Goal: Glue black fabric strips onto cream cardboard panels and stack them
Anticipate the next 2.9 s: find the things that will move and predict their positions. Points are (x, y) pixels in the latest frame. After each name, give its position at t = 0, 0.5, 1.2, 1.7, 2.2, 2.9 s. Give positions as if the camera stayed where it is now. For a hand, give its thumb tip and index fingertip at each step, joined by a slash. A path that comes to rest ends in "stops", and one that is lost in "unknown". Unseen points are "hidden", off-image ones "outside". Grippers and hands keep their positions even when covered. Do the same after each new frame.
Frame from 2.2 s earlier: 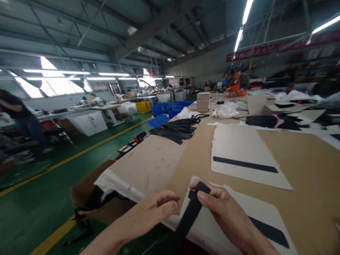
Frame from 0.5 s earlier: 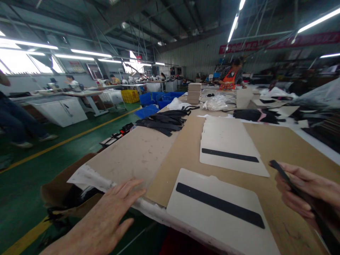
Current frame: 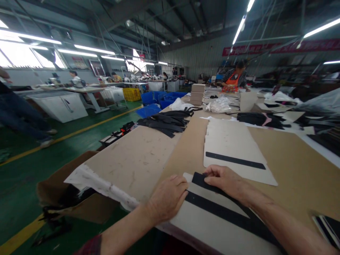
black fabric strip: (234, 205) (200, 185) (199, 182) (221, 190) (220, 188) (217, 188)
cream cardboard panel: (218, 220) (213, 212) (212, 213) (226, 209) (229, 204) (221, 212)
left hand: (188, 193)/(192, 190) (185, 193)/(189, 193) (185, 193)/(190, 182) (184, 190)/(191, 181) (185, 190)/(192, 180) (194, 194)/(194, 177)
right hand: (205, 181)/(203, 179) (194, 179)/(191, 179) (197, 180)/(193, 177) (254, 200)/(252, 198) (256, 196)/(254, 197) (258, 202)/(249, 202)

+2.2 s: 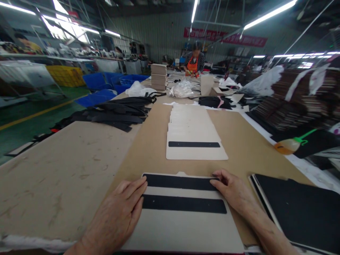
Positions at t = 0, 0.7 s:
left hand: (142, 199)/(151, 183) (153, 201)/(153, 178)
right hand: (213, 179)/(212, 178) (215, 183)/(208, 185)

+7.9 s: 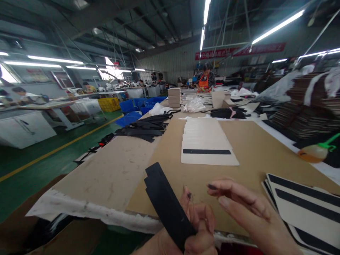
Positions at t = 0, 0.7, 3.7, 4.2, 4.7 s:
bunch of black fabric strips: (171, 209) (213, 229) hidden hidden (185, 189)
left hand: (187, 188)/(213, 229) (222, 205)/outside unknown
right hand: (216, 198)/(207, 190) (252, 223)/(252, 237) outside unknown

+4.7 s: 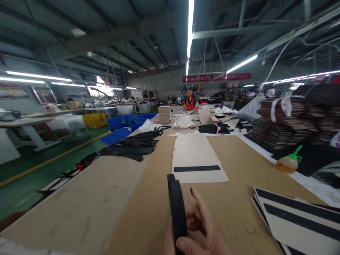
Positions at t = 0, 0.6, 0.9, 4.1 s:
cream cardboard panel: (198, 167) (198, 167) (198, 169) (197, 228)
bunch of black fabric strips: (178, 216) (178, 213) (126, 185) hidden
right hand: (181, 241)/(188, 191) (184, 224)/(180, 190) (222, 173)/(224, 164) (230, 180)/(232, 184)

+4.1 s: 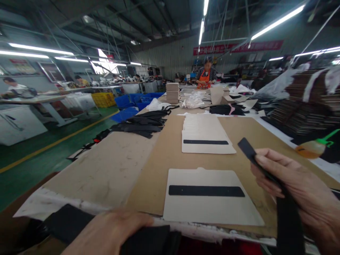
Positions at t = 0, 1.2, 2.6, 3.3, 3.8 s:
bunch of black fabric strips: hidden (161, 196) (151, 194) (153, 191) (150, 185)
black fabric strip: (284, 202) (187, 175) (200, 173) (194, 172) (197, 172)
right hand: (251, 157)/(251, 162) (182, 172)/(181, 172) (229, 173)/(229, 171) (230, 178)/(216, 172) (232, 183)/(219, 171)

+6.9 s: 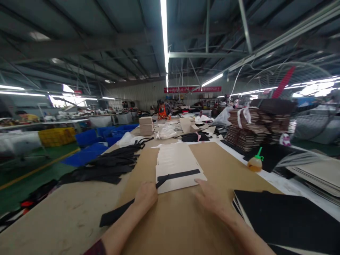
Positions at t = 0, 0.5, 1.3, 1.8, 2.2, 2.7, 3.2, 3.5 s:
bunch of black fabric strips: (133, 204) (117, 241) (160, 250) (168, 253) outside outside outside outside
cream cardboard panel: (179, 175) (181, 201) outside outside outside outside outside outside
black fabric strip: hidden hidden hidden hidden (182, 249) (186, 239) (150, 239) (150, 239)
left hand: (157, 188)/(155, 188) (145, 231)/(154, 221) outside outside outside outside outside outside
right hand: (196, 194)/(197, 184) (204, 220)/(205, 213) (176, 239)/(172, 217) (182, 235)/(178, 218) (180, 250)/outside (162, 223)/(161, 226) (139, 240)/(136, 243) (140, 240)/(136, 244)

